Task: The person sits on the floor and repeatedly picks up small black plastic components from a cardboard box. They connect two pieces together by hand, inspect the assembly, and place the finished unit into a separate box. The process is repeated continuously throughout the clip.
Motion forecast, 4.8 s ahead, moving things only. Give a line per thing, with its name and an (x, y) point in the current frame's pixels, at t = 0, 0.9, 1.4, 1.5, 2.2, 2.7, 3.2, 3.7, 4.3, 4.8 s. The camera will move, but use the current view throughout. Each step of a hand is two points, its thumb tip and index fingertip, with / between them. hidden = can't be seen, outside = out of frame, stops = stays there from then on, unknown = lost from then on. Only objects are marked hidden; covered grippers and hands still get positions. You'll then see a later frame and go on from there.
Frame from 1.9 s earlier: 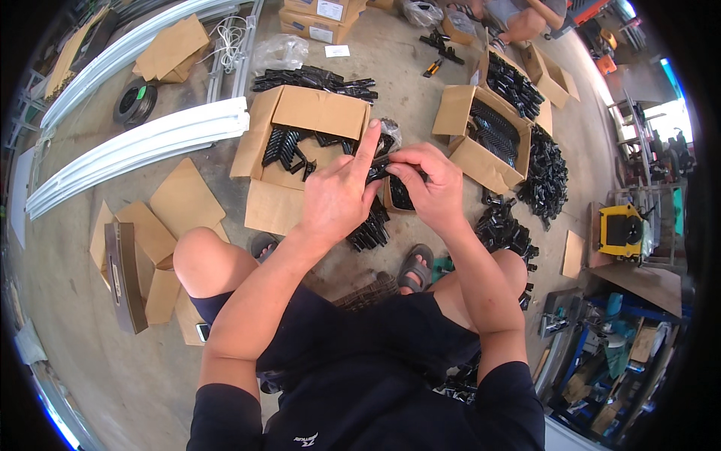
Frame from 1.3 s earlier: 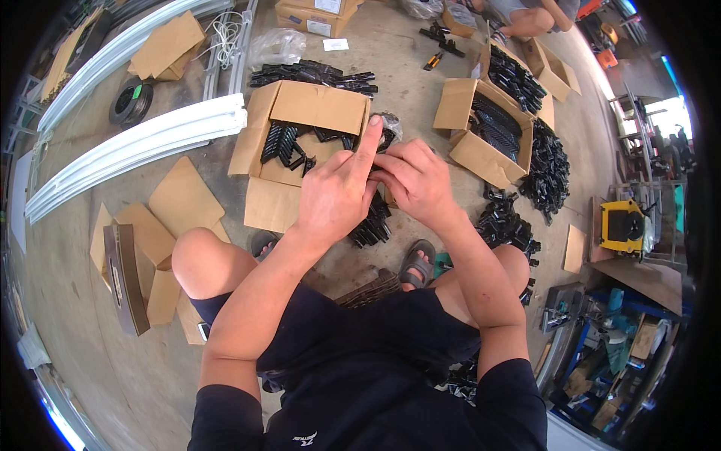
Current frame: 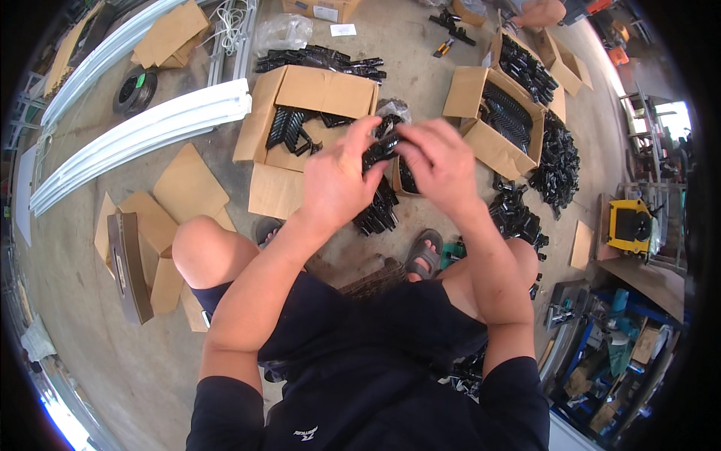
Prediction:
black metal pipe joint assembly: (382, 148) (319, 119) (336, 127) (336, 130) (354, 133) (374, 141) (374, 133) (370, 125) (374, 126) (375, 128)
left hand: (379, 163)/(376, 118) (307, 105)/(298, 101) (320, 120)/(312, 115) (323, 123)/(315, 118) (340, 116)/(333, 113) (362, 126)/(359, 121) (365, 124)/(359, 117) stops
right hand: (404, 145)/(403, 131) (383, 142)/(385, 142) (378, 136)/(381, 138) (376, 136)/(377, 139) (393, 119)/(394, 118) (403, 118)/(398, 112) (389, 125)/(384, 122) (384, 121)/(379, 121) (387, 127)/(386, 125) (386, 126)/(387, 123)

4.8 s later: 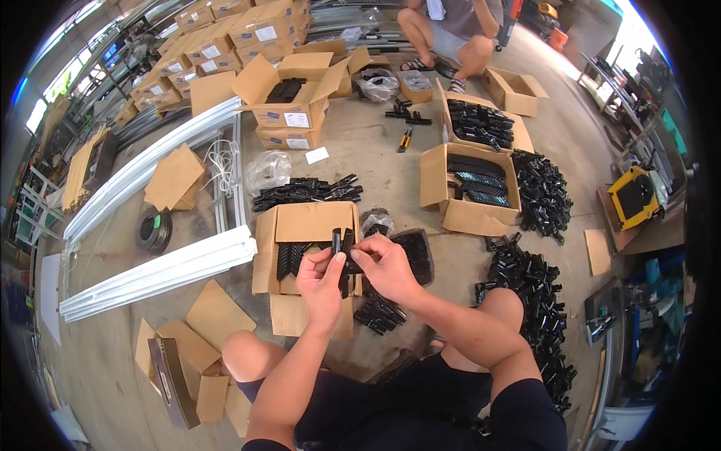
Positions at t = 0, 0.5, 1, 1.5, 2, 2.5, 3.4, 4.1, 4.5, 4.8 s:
black metal pipe joint assembly: (346, 258) (345, 257) (345, 259) (343, 258) (346, 259) (344, 258) (344, 257) (356, 238) (360, 240) (359, 244)
right hand: (354, 254)/(355, 250) (355, 255)/(356, 254) (355, 255)/(357, 255) (355, 255)/(357, 252) (357, 255)/(359, 252) (356, 257)/(358, 252) (355, 256)/(358, 252) (370, 246)/(368, 244) (376, 240)/(374, 241) (376, 240)/(375, 241)

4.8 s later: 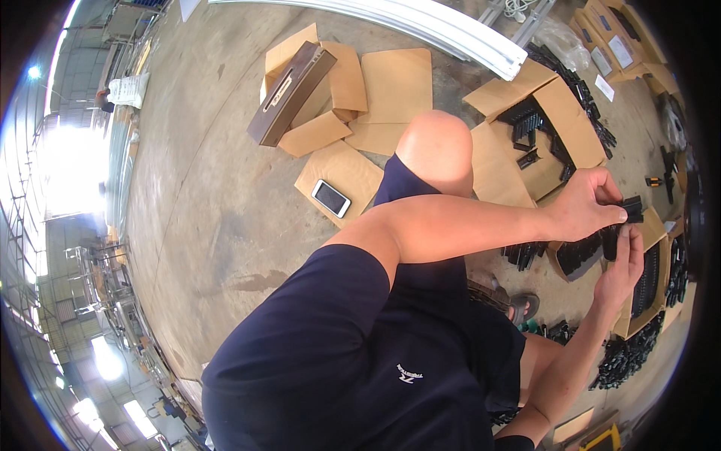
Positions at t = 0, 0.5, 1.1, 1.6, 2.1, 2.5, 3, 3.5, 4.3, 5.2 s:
black metal pipe joint assembly: (623, 216) (623, 214) (602, 212) (647, 240) (542, 416) hidden hidden hidden hidden hidden
black metal pipe joint bracket: hidden hidden hidden hidden hidden hidden hidden hidden (563, 93) (614, 111)
left hand: (620, 215)/(614, 202) (617, 217)/(614, 202) (609, 188)/(605, 188) (610, 183)/(608, 190) (603, 197)/(596, 201) (604, 232)/(597, 229) (618, 144)/(619, 144) (587, 59)/(590, 67) (567, 109)/(561, 95) (617, 125)/(609, 133)
right hand: (625, 230)/(621, 227) (620, 234)/(618, 228) (620, 237)/(610, 221) (660, 270)/(654, 257) (543, 427)/(538, 425) outside (622, 328)/(624, 325) (546, 164)/(551, 160) (590, 89)/(582, 92) (545, 164)/(542, 167)

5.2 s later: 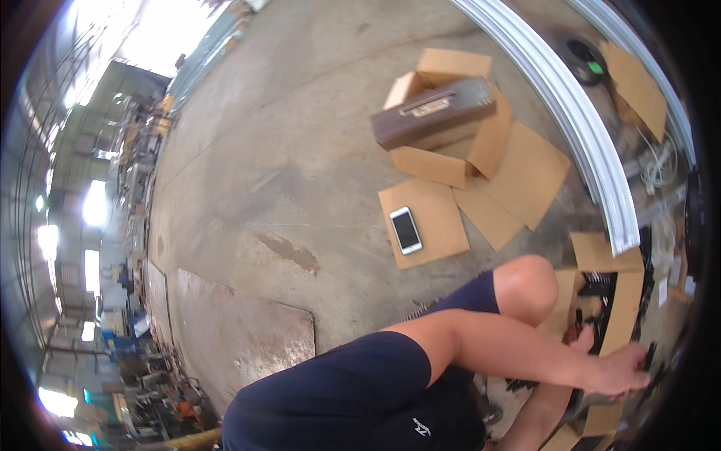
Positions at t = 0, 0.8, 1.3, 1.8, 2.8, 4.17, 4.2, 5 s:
black metal pipe joint bracket: (650, 363) (612, 404) (591, 409) (599, 405) (611, 405) (614, 411) (610, 410) (609, 397)
black angled metal clamp half: (578, 322) (595, 418) (592, 415) (590, 431) (593, 429) (574, 422) (565, 420) (562, 402)
left hand: (643, 374)/(637, 371) (609, 411)/(604, 411) (585, 423)/(579, 424) (591, 416)/(593, 409) (596, 417)/(606, 411) (601, 419)/(606, 419) (601, 415)/(602, 417) (610, 395)/(605, 402)
right hand: (582, 317)/(579, 318) (600, 425)/(607, 407) (588, 425)/(593, 414) (593, 425)/(598, 416) (587, 429)/(600, 424) unknown

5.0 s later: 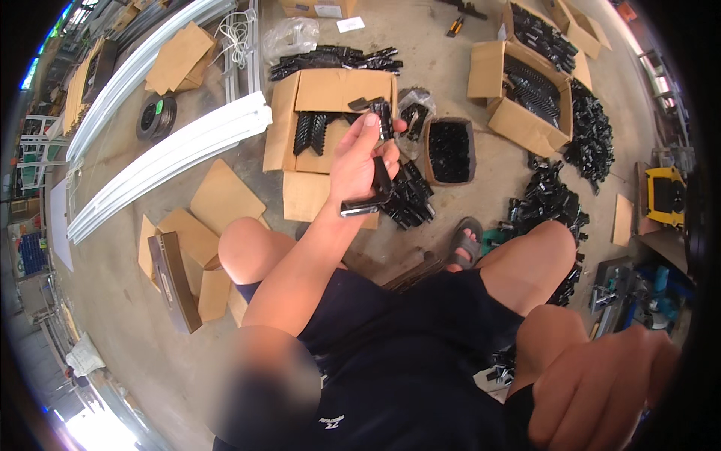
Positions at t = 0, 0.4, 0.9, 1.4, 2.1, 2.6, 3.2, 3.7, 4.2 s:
black metal pipe joint bracket: (376, 113) (368, 109) (366, 106) (351, 103) (350, 112) (401, 112) (405, 119) (389, 116) (379, 117)
black angled metal clamp half: (372, 198) (366, 201) (368, 198) (355, 192) (390, 160) (430, 134) (434, 133) hidden hidden
left hand: (369, 116)/(389, 115) (359, 112)/(378, 110) (355, 112)/(371, 109) (339, 106)/(362, 98) (352, 120)/(362, 115) (402, 129)/(413, 120) (417, 147)/(420, 125) (399, 139)/(381, 115) (386, 140)/(353, 105)

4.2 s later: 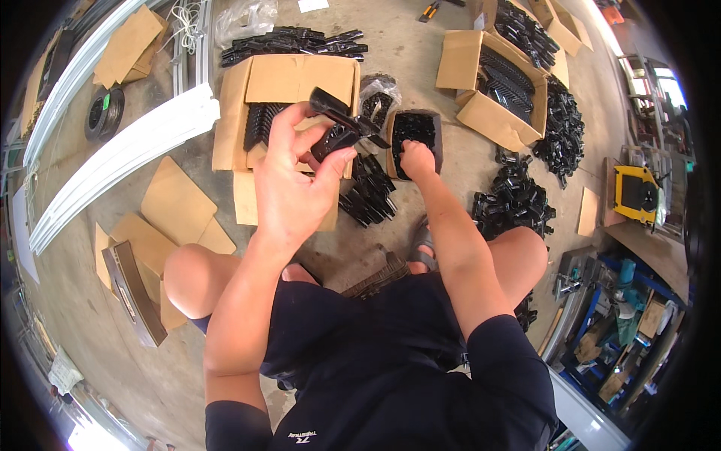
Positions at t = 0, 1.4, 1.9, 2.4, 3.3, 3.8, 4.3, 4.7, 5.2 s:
black metal pipe joint bracket: (341, 124) (382, 157) (379, 148) (315, 100) (314, 93) (271, 89) (341, 119) (342, 104) (348, 104)
left hand: (349, 152)/(310, 109) (365, 173)/(371, 110) (366, 168)/(364, 118) (315, 118)/(302, 93) (306, 118)/(304, 98) (261, 113)/(264, 96) (326, 140)/(328, 120) (327, 127)/(323, 110) (335, 123)/(330, 105)
right hand: (405, 153)/(406, 150) (400, 169)/(391, 157) (404, 157)/(398, 140) (408, 126)/(411, 126) (358, 116)/(364, 117) (384, 86)/(384, 86) (380, 140)/(376, 125) (370, 124)/(369, 110) (366, 116)/(365, 106)

